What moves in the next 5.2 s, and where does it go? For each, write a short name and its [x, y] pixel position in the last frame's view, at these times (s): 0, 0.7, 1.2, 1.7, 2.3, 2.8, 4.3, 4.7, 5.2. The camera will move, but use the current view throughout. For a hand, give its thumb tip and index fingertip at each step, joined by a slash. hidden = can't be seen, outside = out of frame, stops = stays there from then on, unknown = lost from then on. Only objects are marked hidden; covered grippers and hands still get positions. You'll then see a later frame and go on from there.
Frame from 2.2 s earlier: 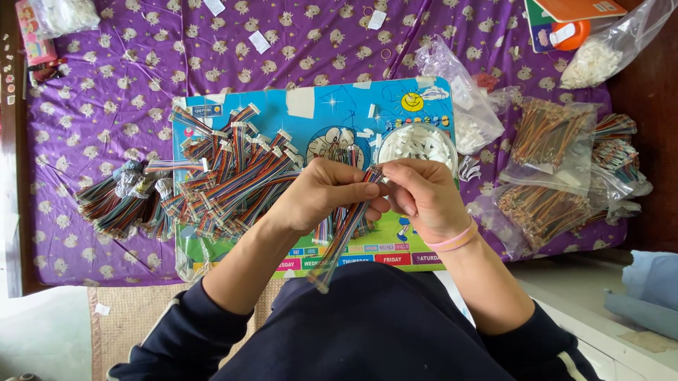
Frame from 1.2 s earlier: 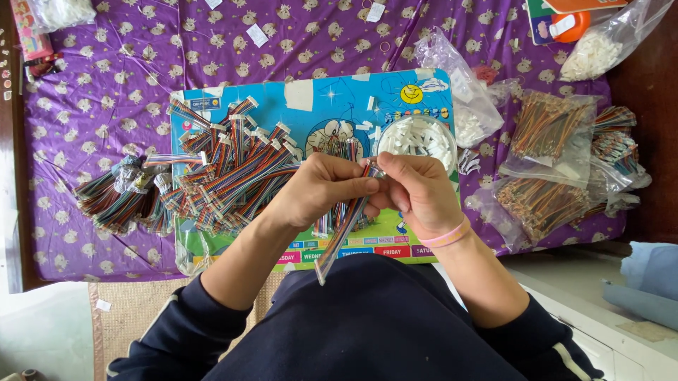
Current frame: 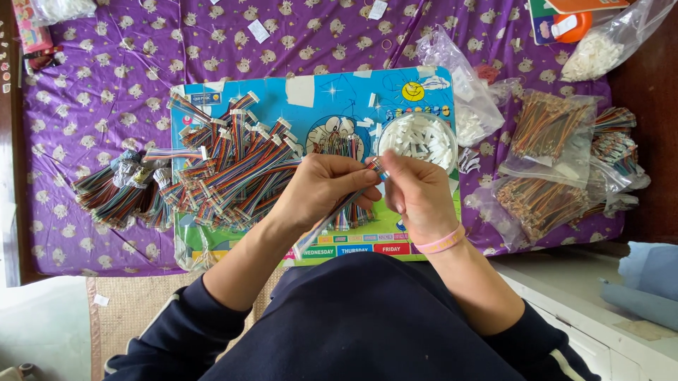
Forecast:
multicolored ribbon cable: [336, 210] [334, 226] [320, 225] [317, 222] [313, 222] [317, 226] stops
small white connector housing: hidden hidden [378, 199] [376, 206] [375, 209] stops
left hand: [377, 176]/[378, 183] [374, 207]/[377, 213] [365, 215]/[369, 218] [364, 222]/[367, 220] [363, 221]/[363, 221] [366, 228]/[369, 226] [369, 229]/[369, 231] [367, 226]/[370, 230] [368, 223]/[372, 228]
right hand: [389, 155]/[377, 178] [378, 189]/[369, 186] [386, 205]/[377, 194] [383, 210]/[374, 198] [381, 216]/[372, 201] [385, 216]/[377, 205] [388, 219]/[379, 205] [384, 217]/[377, 205] [382, 214]/[381, 206]

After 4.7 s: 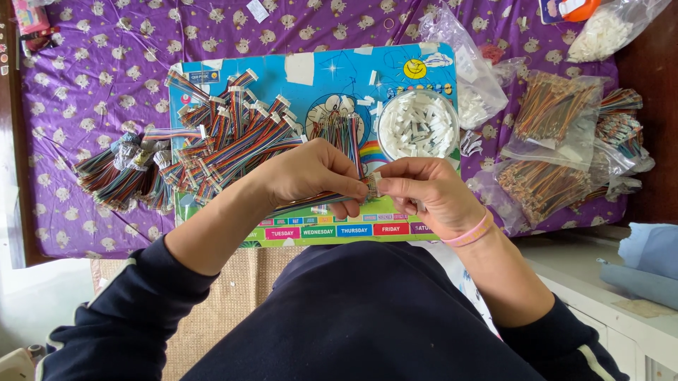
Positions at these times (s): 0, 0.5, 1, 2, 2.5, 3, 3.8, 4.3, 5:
multicolored ribbon cable: [316, 198] [319, 200] [321, 195] [320, 180] [322, 192] [328, 212] [319, 191] [259, 175] [269, 189]
left hand: [364, 194]/[366, 199] [365, 192]/[369, 197] [365, 192]/[366, 198] [360, 179]/[366, 194] [366, 183]/[374, 194] [366, 177]/[357, 188] [366, 183]/[362, 186] [277, 145]/[271, 135] [353, 176]/[359, 186]
right hand: [380, 187]/[374, 175] [379, 185]/[378, 178] [377, 187]/[376, 181] [370, 180]/[371, 172] [372, 187]/[373, 182] [371, 180]/[373, 175] [382, 180]/[377, 176] [362, 184]/[379, 187] [364, 180]/[365, 186]

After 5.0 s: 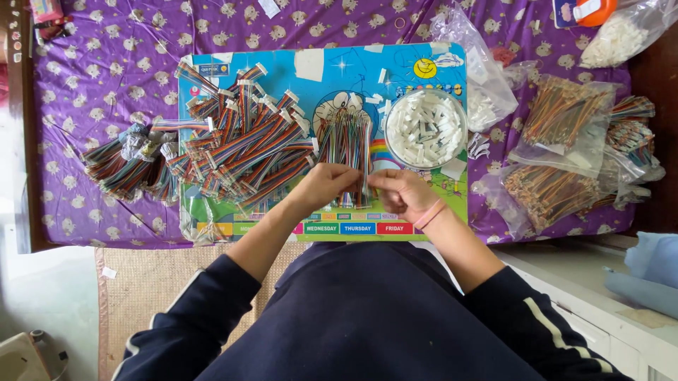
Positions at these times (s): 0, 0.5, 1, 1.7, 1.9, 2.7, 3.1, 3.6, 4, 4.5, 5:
multicolored ribbon cable: [366, 159] [374, 133] [370, 115] [349, 173] [363, 193] [355, 196] [340, 194] [337, 207] [336, 211] [334, 214] [328, 211]
left hand: [359, 173]/[365, 183] [386, 156]/[380, 158] [383, 157]/[390, 171] [373, 113]/[378, 117] [398, 154]/[399, 160] [389, 161]/[389, 170] [375, 159]/[378, 161] [378, 189]/[380, 192] [378, 204]/[383, 202] [380, 211]/[385, 209] [373, 209]/[376, 209]
right hand: [369, 177]/[370, 183] [384, 184]/[382, 193] [378, 184]/[378, 191] [398, 166]/[390, 180] [398, 135]/[392, 143] [391, 137]/[378, 143] [408, 145]/[387, 135] [389, 179]/[374, 170] [384, 190]/[371, 176] [387, 192]/[376, 182] [396, 194]/[386, 182]

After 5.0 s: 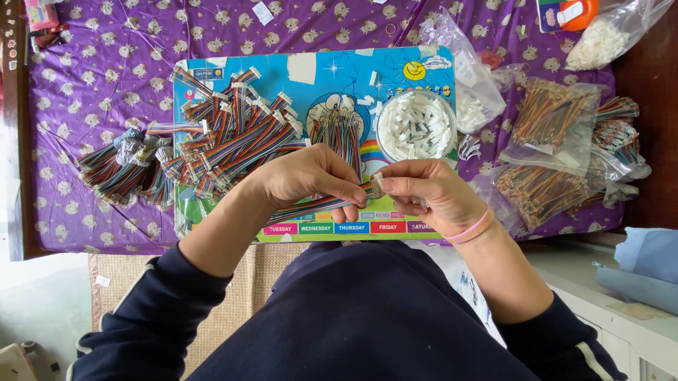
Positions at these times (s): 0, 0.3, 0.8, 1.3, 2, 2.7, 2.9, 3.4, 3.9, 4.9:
multicolored ribbon cable: [320, 204] [317, 204] [316, 196] [318, 186] [314, 178] [311, 169] [311, 172] [310, 174] [307, 180] [275, 180]
small white connector housing: [378, 183] [378, 184] [378, 182] [377, 177] [373, 175] [375, 169] [371, 167] [370, 167] [369, 172] hidden
left hand: [364, 201]/[367, 202] [364, 199]/[367, 200] [364, 196]/[367, 197] [366, 184]/[368, 190] [363, 173]/[371, 187] [363, 170]/[357, 185] [365, 168]/[354, 183] [357, 171]/[348, 181] [358, 177]/[353, 181] [358, 176]/[358, 180]
right hand: [386, 188]/[377, 177] [387, 189]/[378, 177] [386, 185]/[377, 175] [378, 179]/[376, 172] [372, 179]/[373, 172] [375, 173]/[376, 167] [369, 172]/[371, 164] [365, 171]/[366, 164] [365, 176]/[367, 170] [358, 192]/[364, 197]

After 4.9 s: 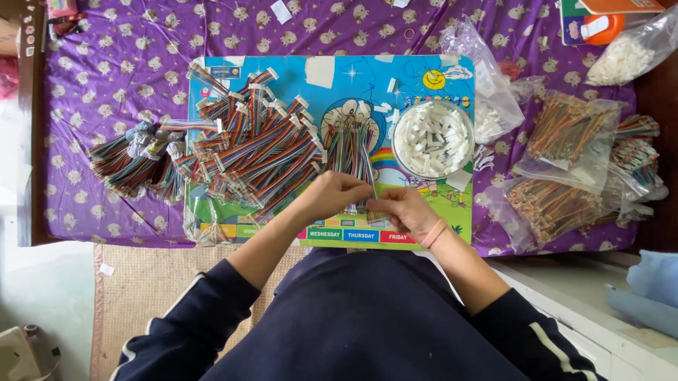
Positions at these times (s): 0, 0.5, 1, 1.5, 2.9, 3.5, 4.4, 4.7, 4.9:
multicolored ribbon cable: [368, 175] [388, 129] [361, 128] [357, 149] [339, 215] [339, 231] [301, 225] [332, 232] [332, 228]
left hand: [371, 187]/[370, 191] [382, 183]/[392, 195] [386, 165]/[393, 168] [341, 89]/[352, 89] [377, 190]/[382, 194] [379, 224]/[383, 226] [334, 197]/[338, 201] [369, 221]/[374, 224] [371, 221]/[375, 226]
right hand: [369, 202]/[374, 207] [383, 191]/[380, 196] [380, 192]/[380, 194] [380, 204]/[379, 210] [397, 181]/[389, 166] [389, 207]/[372, 197] [366, 189]/[372, 194] [374, 207]/[368, 198] [383, 209]/[375, 198]

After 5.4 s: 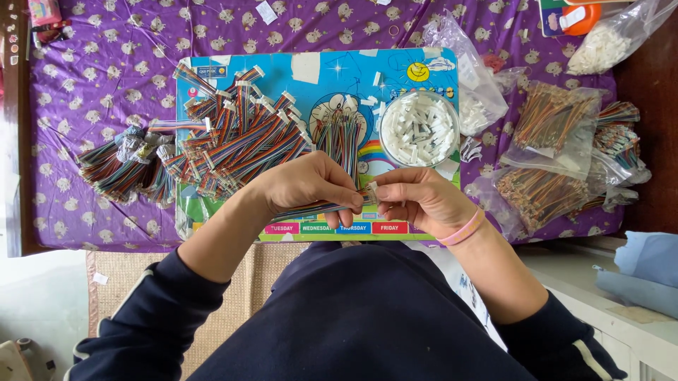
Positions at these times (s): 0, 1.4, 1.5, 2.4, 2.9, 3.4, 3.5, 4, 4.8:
left hand: [361, 204]/[364, 208] [361, 204]/[363, 208] [361, 205]/[363, 209] [364, 198]/[368, 202] [366, 198]/[367, 205] [364, 197]/[366, 204] [367, 197]/[368, 207] [365, 201]/[368, 209] [366, 187]/[367, 193]

